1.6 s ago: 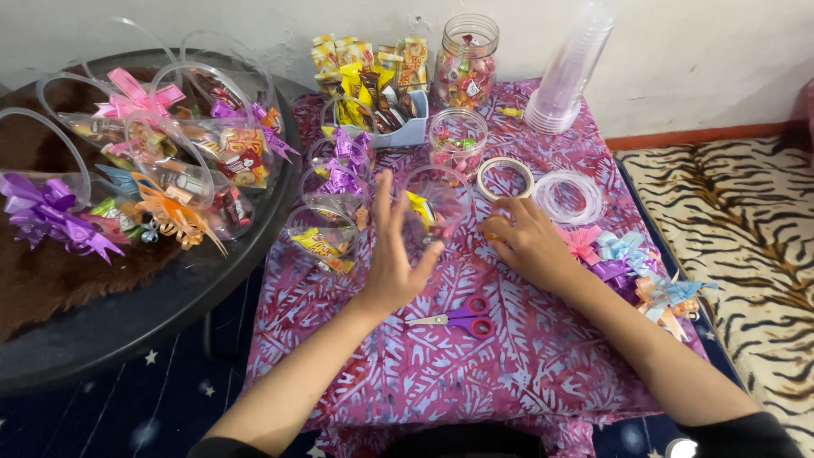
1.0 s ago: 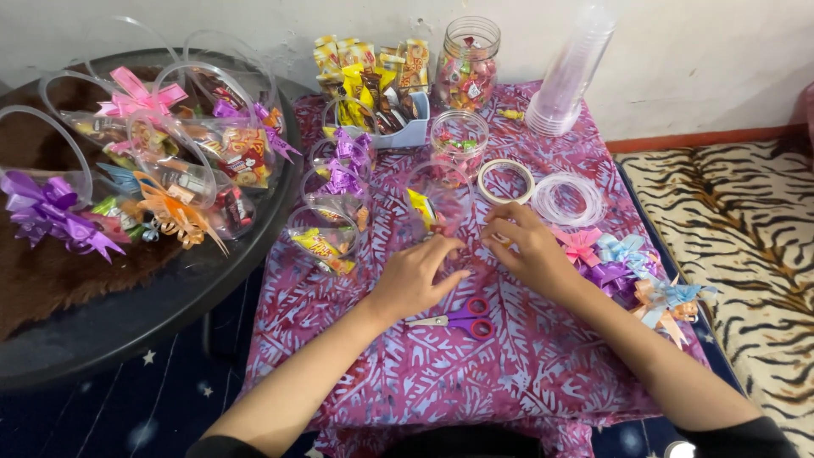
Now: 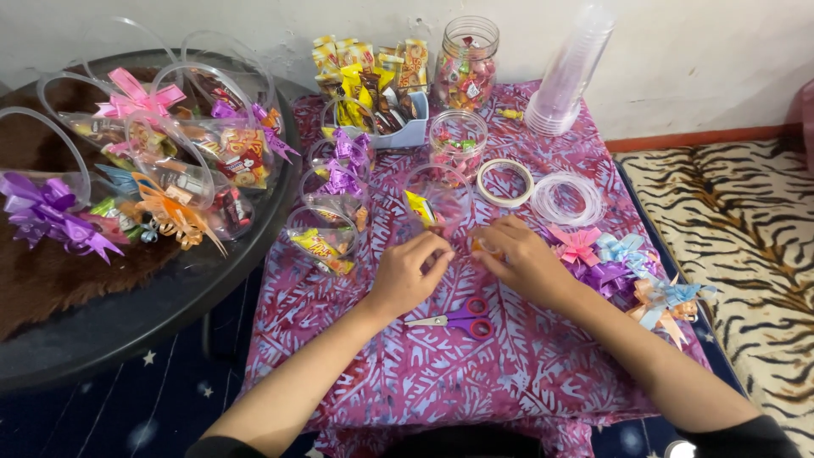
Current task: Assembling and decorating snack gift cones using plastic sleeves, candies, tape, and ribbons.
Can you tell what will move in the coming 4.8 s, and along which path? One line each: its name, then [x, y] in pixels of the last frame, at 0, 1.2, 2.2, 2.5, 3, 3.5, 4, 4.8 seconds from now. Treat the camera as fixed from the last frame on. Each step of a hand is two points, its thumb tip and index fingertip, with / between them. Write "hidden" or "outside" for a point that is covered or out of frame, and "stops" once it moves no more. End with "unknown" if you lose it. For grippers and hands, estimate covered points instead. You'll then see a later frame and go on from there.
purple-handled scissors: [455, 319] [454, 319] [481, 301] [479, 289] [478, 280] stops
right hand: [474, 254]/[471, 238] [480, 326]/[462, 309] [484, 321]/[462, 301] [487, 302]/[470, 305] [481, 287]/[469, 300] [480, 278]/[465, 285] [479, 279]/[467, 288] [479, 290]/[470, 280]

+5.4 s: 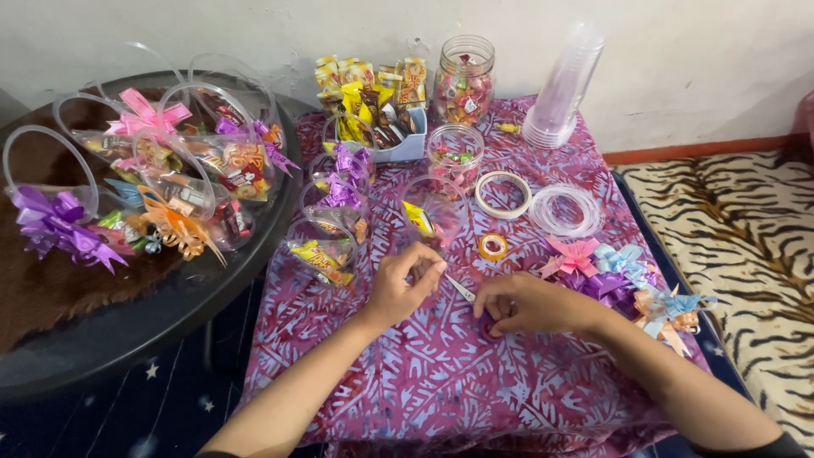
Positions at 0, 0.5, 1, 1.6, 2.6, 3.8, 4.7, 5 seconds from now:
clear plastic snack cone with yellow packet: [430, 216] [430, 216] [430, 216] [435, 218] [439, 222] [442, 236] stops
left hand: [444, 264]/[441, 268] [446, 266]/[443, 270] [447, 267]/[442, 266] [434, 249]/[426, 214] [442, 253]/[429, 232] [439, 248]/[427, 247] stops
right hand: [494, 332]/[484, 317] [476, 291]/[474, 251] [475, 272]/[473, 269] [497, 247]/[509, 183] [471, 215]/[481, 170] [475, 232]/[479, 199] [458, 248]/[471, 185] [455, 252]/[461, 197]

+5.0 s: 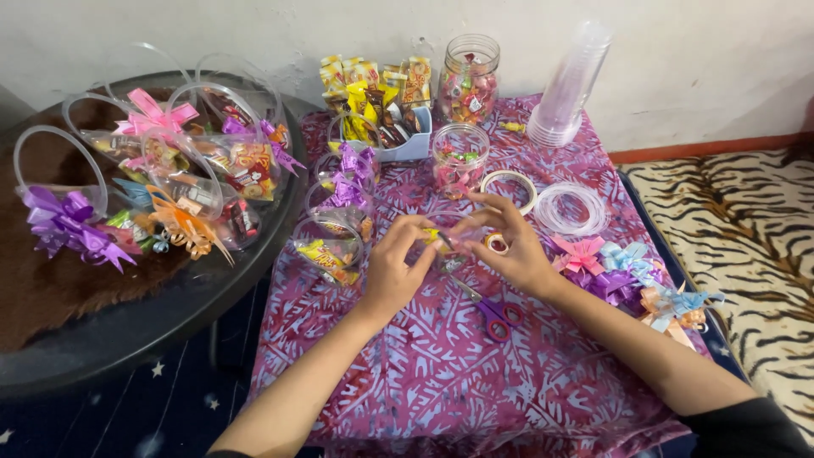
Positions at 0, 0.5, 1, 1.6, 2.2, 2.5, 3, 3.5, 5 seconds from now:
clear plastic snack cone with yellow packet: [448, 239] [446, 241] [448, 243] [448, 248] [450, 247] [445, 247] [449, 250] [445, 246] [446, 261]
left hand: [441, 242]/[431, 242] [441, 243]/[422, 219] [444, 246]/[438, 244] [441, 239]/[434, 247] [440, 234]/[429, 243] [430, 233]/[420, 247] [436, 241]/[421, 248] [429, 234]/[448, 227] [431, 237]/[442, 247]
right hand: [462, 249]/[468, 194] [464, 243]/[471, 196] [464, 245]/[474, 195] [469, 240]/[475, 202] [469, 231]/[477, 202] [457, 242]/[464, 206] [468, 235]/[473, 209] [465, 244]/[467, 206] [463, 255]/[471, 248]

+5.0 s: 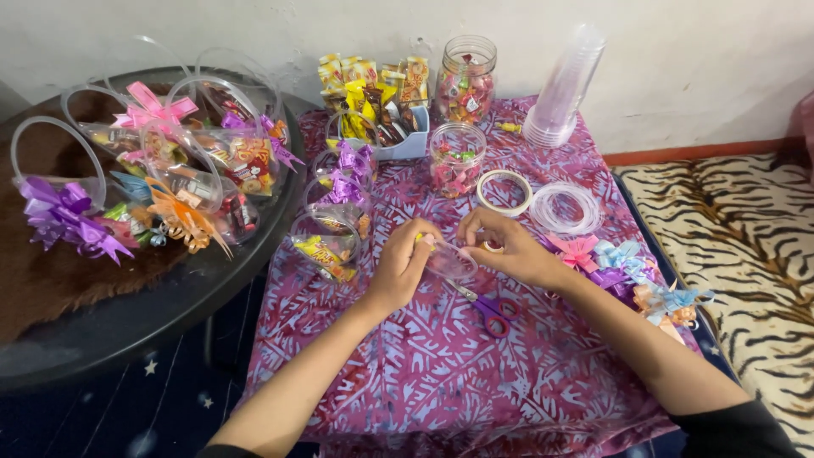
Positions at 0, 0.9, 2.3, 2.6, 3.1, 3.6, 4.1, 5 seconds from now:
clear plastic snack cone with yellow packet: [444, 257] [451, 261] [457, 265] [455, 264] [454, 263] [455, 262] [457, 263] [450, 275]
left hand: [429, 233]/[439, 243] [435, 241]/[444, 249] [441, 245]/[449, 252] [439, 244]/[446, 251] [440, 241]/[448, 250] [441, 243]/[447, 250] [441, 244]/[448, 252] [443, 254]/[456, 265]
right hand: [460, 251]/[469, 244] [450, 262]/[469, 252] [459, 260]/[467, 251] [459, 260]/[467, 251] [465, 253]/[474, 244] [457, 261]/[466, 251] [452, 264]/[463, 248] [459, 272]/[458, 266]

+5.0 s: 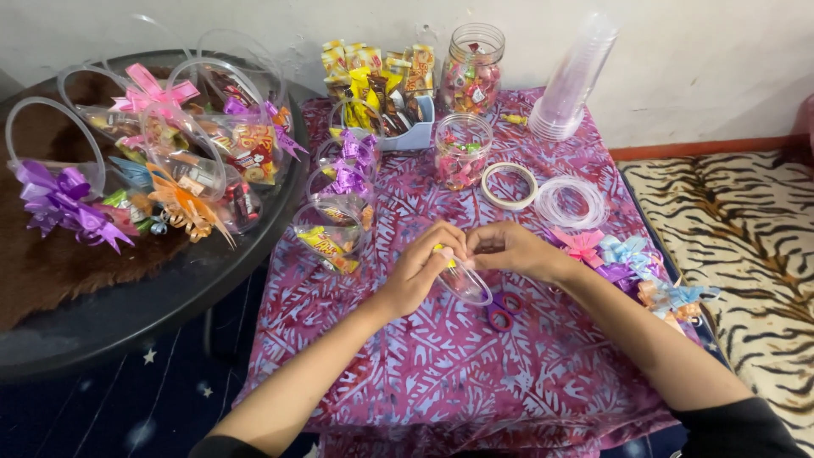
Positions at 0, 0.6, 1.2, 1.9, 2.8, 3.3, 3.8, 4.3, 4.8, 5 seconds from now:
clear plastic snack cone with yellow packet: [457, 270] [442, 240] [406, 194] [408, 184] [406, 182] [406, 181] [405, 179] [409, 175] [409, 144] [411, 143]
small clear candy jar: [462, 150] [462, 150] [462, 150] [458, 163] [499, 130] stops
left hand: [450, 248]/[463, 260] [416, 218]/[432, 220] [431, 227]/[383, 182] [441, 245]/[443, 199] [437, 252]/[430, 204] [438, 253]/[431, 204] [438, 252]/[431, 204] [440, 252]/[433, 212] [439, 253]/[436, 219] [440, 253]/[437, 219]
right hand: [465, 266]/[464, 260] [463, 248]/[456, 202] [417, 198]/[413, 179] [428, 149]/[419, 142] [428, 165]/[429, 165] [414, 174]/[410, 168] [466, 215]/[466, 214] [418, 193]/[412, 161] [425, 160]/[419, 125] [426, 158]/[426, 121]

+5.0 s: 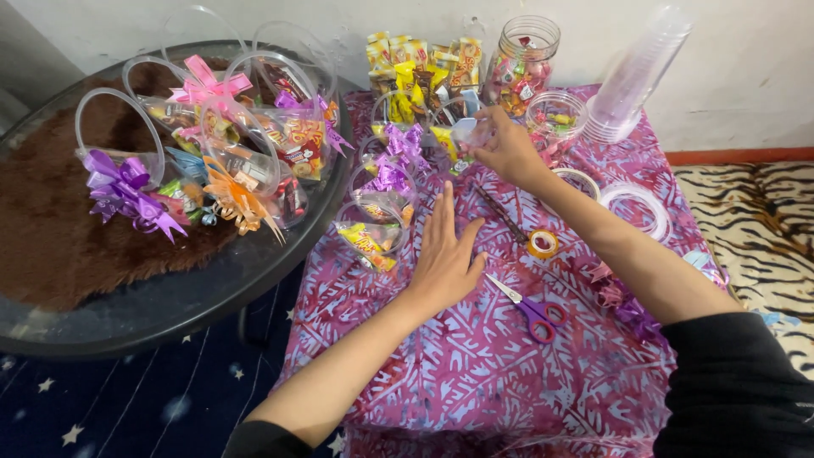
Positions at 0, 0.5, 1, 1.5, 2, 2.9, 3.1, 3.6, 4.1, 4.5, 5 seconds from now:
short stack of clear plastic cups: hidden hidden hidden [668, 33] [627, 93] [542, 216] [548, 215] [577, 195] [684, 142] [693, 128] [717, 15]
single clear plastic cup: hidden hidden hidden hidden hidden hidden hidden [524, 221] [504, 206] [507, 242] [502, 250]
left hand: [482, 256]/[481, 221] [482, 254]/[481, 221] [483, 253]/[481, 220] [484, 254]/[482, 220] [492, 246]/[492, 214] [513, 252]/[513, 257] [517, 253]/[517, 261] [503, 245]/[508, 253] [467, 225]/[473, 229] [473, 233]/[474, 230] [479, 237]/[472, 231]
right hand: [471, 156]/[473, 117] [499, 136]/[489, 97] [665, 14]/outside [669, 1]/outside unknown

